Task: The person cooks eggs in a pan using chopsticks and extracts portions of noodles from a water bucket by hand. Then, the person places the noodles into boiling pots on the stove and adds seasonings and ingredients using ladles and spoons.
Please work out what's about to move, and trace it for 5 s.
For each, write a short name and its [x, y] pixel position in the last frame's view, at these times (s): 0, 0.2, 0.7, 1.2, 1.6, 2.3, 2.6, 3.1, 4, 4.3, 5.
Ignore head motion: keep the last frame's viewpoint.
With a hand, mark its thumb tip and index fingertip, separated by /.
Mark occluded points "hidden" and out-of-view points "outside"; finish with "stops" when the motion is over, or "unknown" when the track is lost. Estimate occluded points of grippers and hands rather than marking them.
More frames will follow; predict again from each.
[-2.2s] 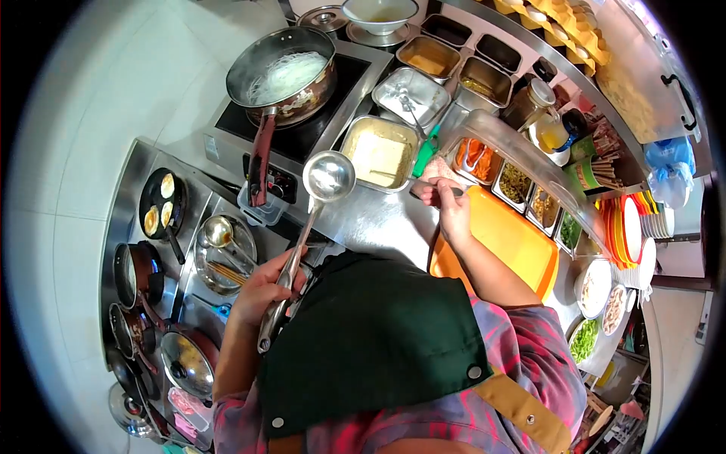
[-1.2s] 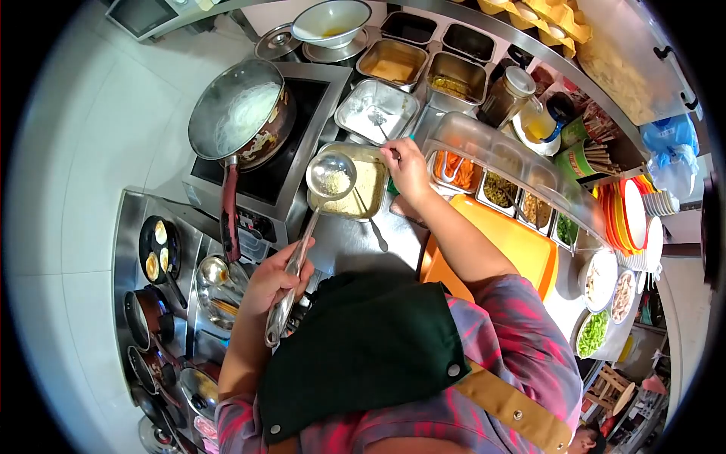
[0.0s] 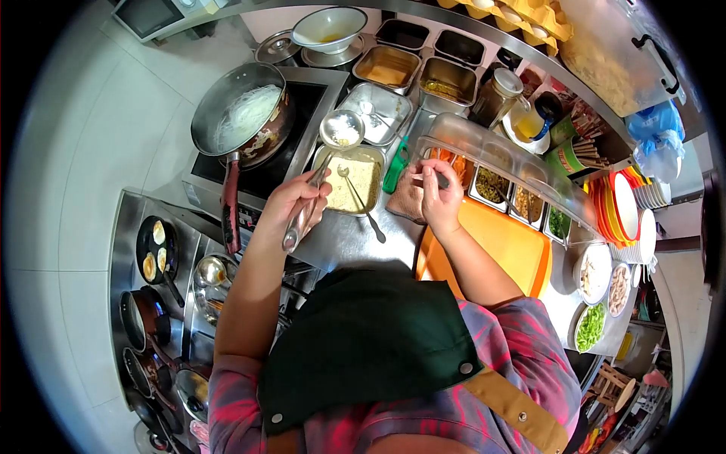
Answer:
large steel ladle: [324, 166] [326, 162] [324, 153] [338, 128] [351, 115] [359, 75] [361, 71] [377, 82] [439, 105] [442, 105] [436, 93]
small steel salt spoon: [398, 140] [397, 142] [397, 135] [381, 129] [381, 129] [381, 129] [381, 129] [381, 129] hidden hidden hidden
small steel paste ladle: hidden hidden hidden [393, 69] [391, 68] [403, 40] [406, 39] [410, 50] [416, 70] stops
dark sauce jug with white lid: [496, 98] [496, 98] [496, 98] [496, 98] [496, 98] [496, 98] [496, 98] [490, 96] [482, 92] [482, 87] [495, 87]
left hand: [314, 190]/[332, 176] [316, 179]/[335, 169] [316, 170]/[334, 160] [332, 149]/[347, 135] [342, 140]/[359, 127] [357, 85]/[369, 82] [356, 79]/[374, 75] [357, 86]/[383, 86] [433, 107]/[441, 108] [433, 106]/[453, 110] [420, 95]/[449, 100]
right hand: [426, 168]/[423, 165] [420, 174]/[418, 171] [424, 161]/[421, 156] [396, 83]/[410, 85] [397, 78]/[409, 81] [427, 60]/[434, 69] [439, 54]/[443, 54] [486, 66]/[495, 67] [478, 79]/[500, 81] [476, 77]/[492, 72] [512, 70]/[518, 81]

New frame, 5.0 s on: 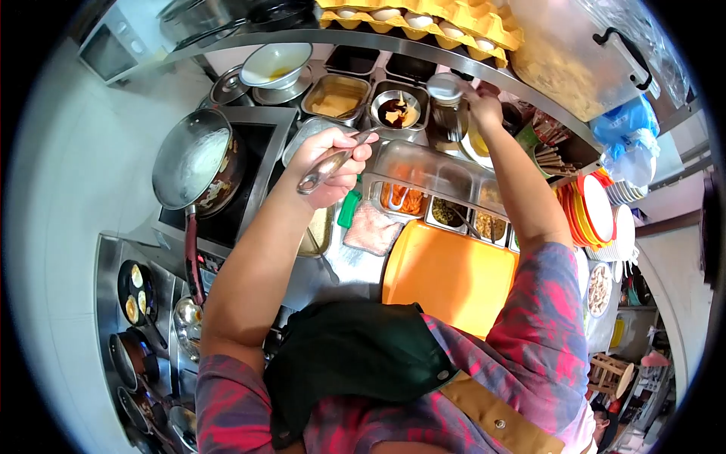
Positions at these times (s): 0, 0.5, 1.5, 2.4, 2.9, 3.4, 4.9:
large steel ladle: [364, 136] [135, 361] [144, 433] [138, 421] [141, 434] stops
dark sauce jug with white lid: [446, 107] [436, 132] stops
left hand: [347, 143]/[380, 141] [127, 358]/[137, 360] [152, 439]/[155, 440] [148, 433]/[146, 428] [144, 442]/[143, 435] [144, 444]/[146, 443] [145, 435]/[147, 438]
right hand: [462, 86]/[470, 96] [473, 101]/[475, 100] [328, 376]/[318, 371] [281, 387]/[275, 383] [292, 391]/[289, 386] [305, 391]/[303, 386] [275, 382]/[278, 377]

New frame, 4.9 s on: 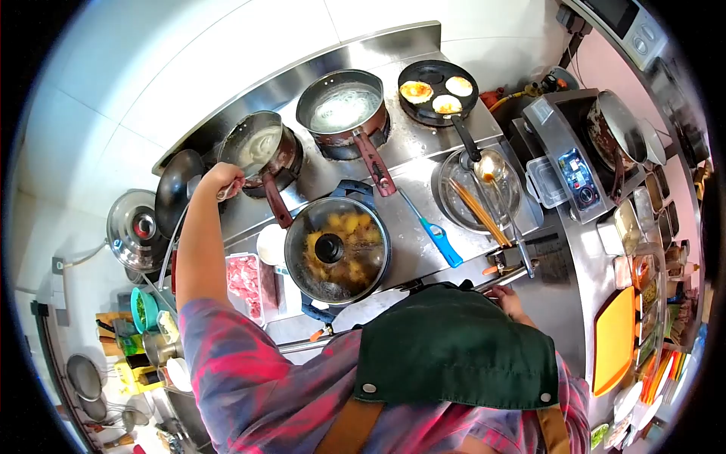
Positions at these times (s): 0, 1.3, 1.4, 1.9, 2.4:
large steel ladle: [243, 169] [229, 163] [244, 151] [627, 260] [637, 256]
left hand: [242, 175]/[242, 181] [236, 167]/[238, 172] [247, 155]/[252, 157] [622, 296]/[608, 277] [634, 278]/[628, 266]
right hand: [496, 289]/[492, 288] [542, 311]/[542, 309] [571, 315]/[572, 314] [638, 263]/[637, 258] [654, 282]/[650, 276]

